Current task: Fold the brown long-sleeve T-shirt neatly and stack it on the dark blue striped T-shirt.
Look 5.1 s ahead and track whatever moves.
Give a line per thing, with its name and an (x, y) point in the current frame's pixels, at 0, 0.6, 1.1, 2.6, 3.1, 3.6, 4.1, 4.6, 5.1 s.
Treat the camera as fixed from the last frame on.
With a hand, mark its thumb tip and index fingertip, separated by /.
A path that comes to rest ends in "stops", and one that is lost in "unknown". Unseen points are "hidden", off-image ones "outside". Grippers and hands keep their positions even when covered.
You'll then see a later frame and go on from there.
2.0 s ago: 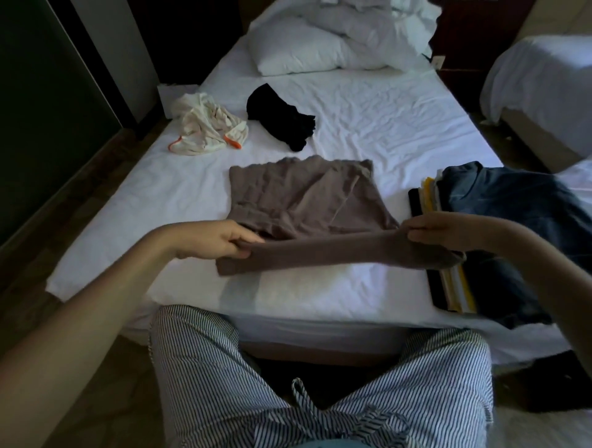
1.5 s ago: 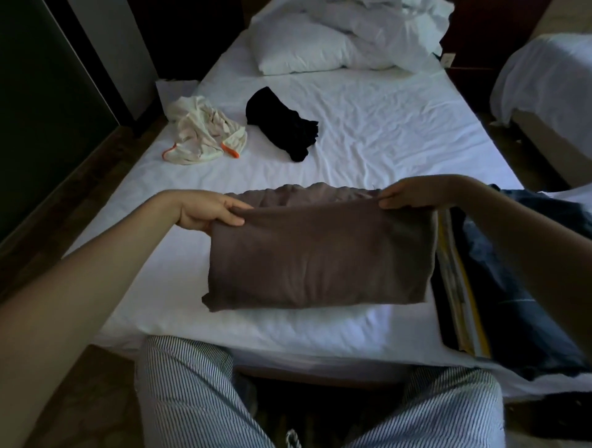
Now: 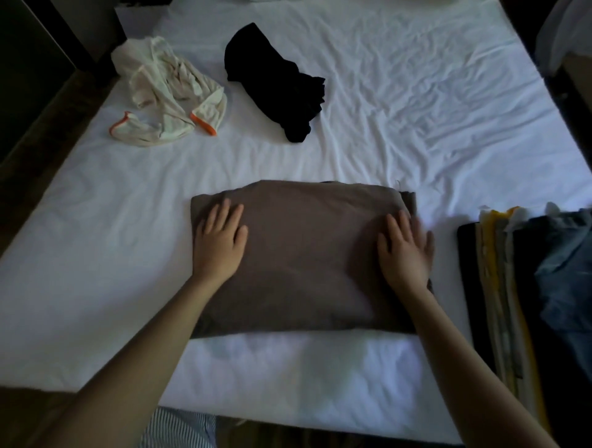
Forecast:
brown long-sleeve T-shirt: (307, 259) (308, 258) (310, 266) (305, 303) (305, 303) (305, 303) (305, 303) (313, 303) (311, 295)
left hand: (244, 224)/(237, 201) (187, 284)/(187, 289) (180, 302)/(187, 305) (274, 257)/(267, 220) (225, 249)/(214, 226) (241, 332)/(230, 300) (283, 281)/(272, 244) (308, 249)/(289, 208) (302, 208)/(298, 200)
right hand: (380, 234)/(389, 212) (434, 286)/(427, 282) (444, 301)/(439, 310) (347, 274)/(351, 247) (373, 300)/(382, 272) (367, 356)/(375, 313) (326, 395)/(329, 420) (295, 365)/(293, 367) (351, 348)/(348, 340)

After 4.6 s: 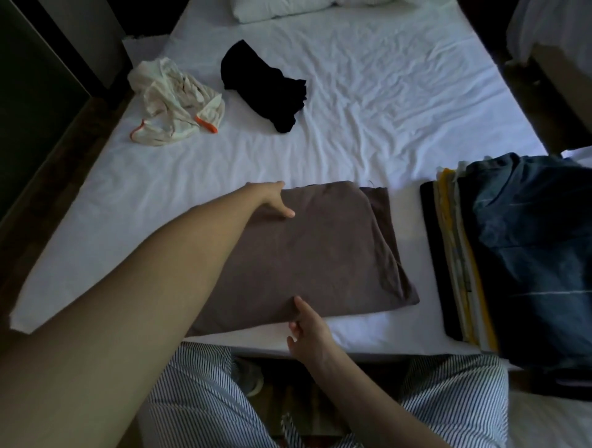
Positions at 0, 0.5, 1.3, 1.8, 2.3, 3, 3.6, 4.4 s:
brown long-sleeve T-shirt: (303, 257) (298, 241) (305, 272) (304, 273) (303, 293) (297, 310) (304, 298) (304, 298)
left hand: (296, 214)/(280, 185) (286, 173)/(284, 170) (240, 308)/(244, 287) (247, 267)/(247, 261) (250, 268)/(255, 269) (242, 308)/(234, 290) (253, 268)/(238, 244) (295, 286)/(299, 263)
right hand: (290, 298)/(289, 305) (330, 274)/(329, 271) (370, 316)/(365, 313) (362, 284)/(362, 278) (360, 264)/(355, 259) (350, 272)/(341, 276) (374, 252)/(384, 238) (329, 275)/(330, 246)

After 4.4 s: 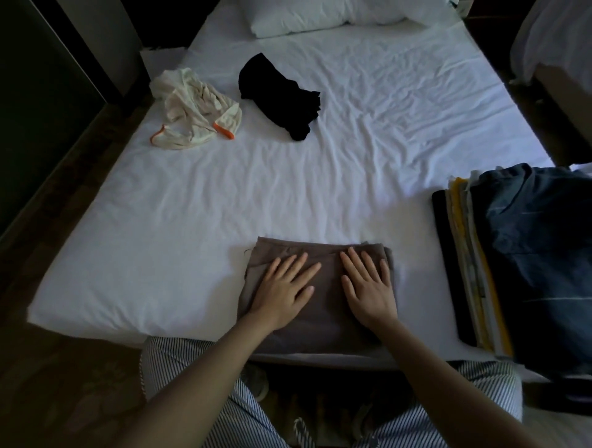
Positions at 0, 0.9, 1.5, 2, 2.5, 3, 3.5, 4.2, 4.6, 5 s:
brown long-sleeve T-shirt: (322, 297) (322, 297) (317, 299) (368, 262) outside outside outside outside (587, 269) (545, 256)
left hand: (309, 287)/(313, 264) (277, 313)/(274, 284) (267, 288)/(251, 281) (325, 216)/(321, 208) (553, 151)/(533, 145) (570, 189)/(563, 168) outside (574, 227)/(586, 201) (565, 232)/(500, 186) (556, 209)/(504, 215)
right hand: (345, 276)/(344, 249) (357, 300)/(361, 270) (375, 276)/(380, 282) (445, 273)/(450, 253) outside outside (590, 265)/outside (582, 259)/outside outside outside

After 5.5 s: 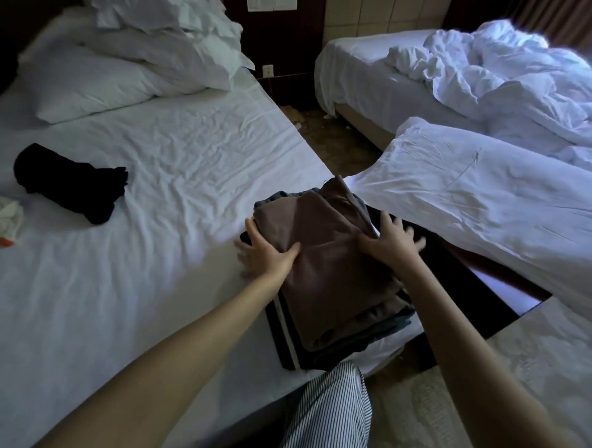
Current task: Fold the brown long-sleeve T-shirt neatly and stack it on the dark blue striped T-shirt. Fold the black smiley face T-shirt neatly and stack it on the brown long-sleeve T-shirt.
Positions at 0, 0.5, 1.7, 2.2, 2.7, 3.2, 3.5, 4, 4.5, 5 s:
brown long-sleeve T-shirt: (333, 260) (316, 258) stops
black smiley face T-shirt: (71, 184) (71, 184) (71, 184) (75, 184) (77, 222) (52, 278) (28, 290) (51, 305) (96, 294) (88, 340)
left hand: (299, 241)/(246, 221) (333, 239)/(325, 215) (91, 280)/(87, 267) (102, 214)/(92, 218) (105, 275)/(107, 278) (60, 351)/(73, 335) outside outside outside outside
right hand: (351, 234)/(376, 216) (330, 239)/(339, 222) (129, 261)/(136, 245) (142, 288)/(149, 265) (129, 283)/(145, 263) (63, 355)/(50, 311) (43, 284)/(48, 277) outside/(39, 164) (71, 102)/(98, 117) (165, 244)/(176, 238)

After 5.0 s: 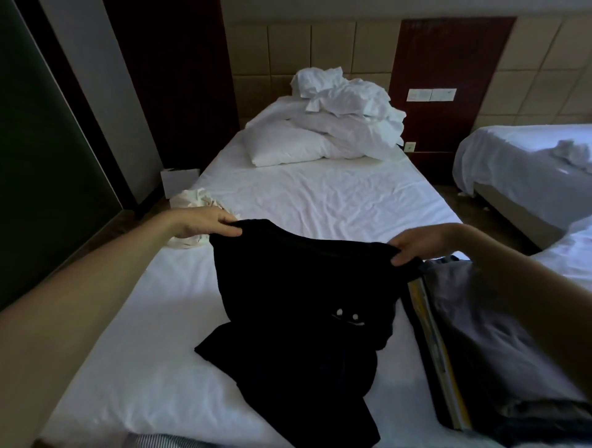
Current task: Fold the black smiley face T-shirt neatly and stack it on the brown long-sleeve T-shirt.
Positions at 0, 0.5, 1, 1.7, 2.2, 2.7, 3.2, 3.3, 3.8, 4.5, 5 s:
black smiley face T-shirt: (305, 319) (302, 252) (301, 155) (306, 340) (307, 335) (303, 342) (296, 245) (296, 212) (297, 209) (300, 235) (299, 227)
left hand: (247, 234)/(242, 238) (250, 162)/(254, 160) outside (245, 383)/(240, 388) (244, 303)/(233, 290) (242, 308)/(238, 318) (185, 188)/(190, 192) (171, 158)/(177, 158) (168, 142)/(165, 137) (189, 190)/(190, 193) (199, 180)/(199, 180)
right hand: (387, 268)/(387, 266) (376, 160)/(377, 167) outside (373, 385)/(375, 390) (368, 299)/(377, 294) (364, 293)/(364, 300) (423, 172)/(432, 180) (430, 142)/(435, 146) (431, 141)/(433, 141) (419, 187)/(417, 187) (406, 182)/(402, 180)

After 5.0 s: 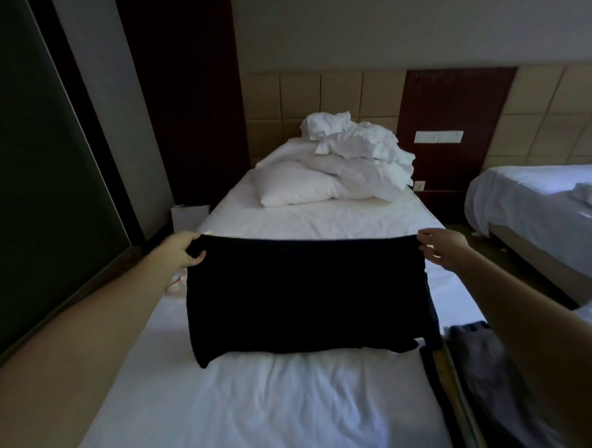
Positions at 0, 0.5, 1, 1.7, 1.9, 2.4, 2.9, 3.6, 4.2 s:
black smiley face T-shirt: (310, 294) (299, 292) (297, 387) (291, 390) (293, 397) (302, 397) (333, 406) (341, 399) (285, 404)
left hand: (205, 237)/(204, 237) (173, 290)/(179, 283) (170, 431)/(167, 432) outside/(142, 445) outside (313, 391)/(310, 366) (405, 343)/(406, 324) (412, 313)/(418, 310) (337, 339)/(337, 325)
right hand: (426, 241)/(420, 238) (435, 290)/(436, 285) (424, 432)/(428, 434) (433, 444)/(437, 439) outside (417, 416)/(432, 419) (429, 402)/(436, 410) (443, 400)/(438, 400) (384, 414)/(381, 402)

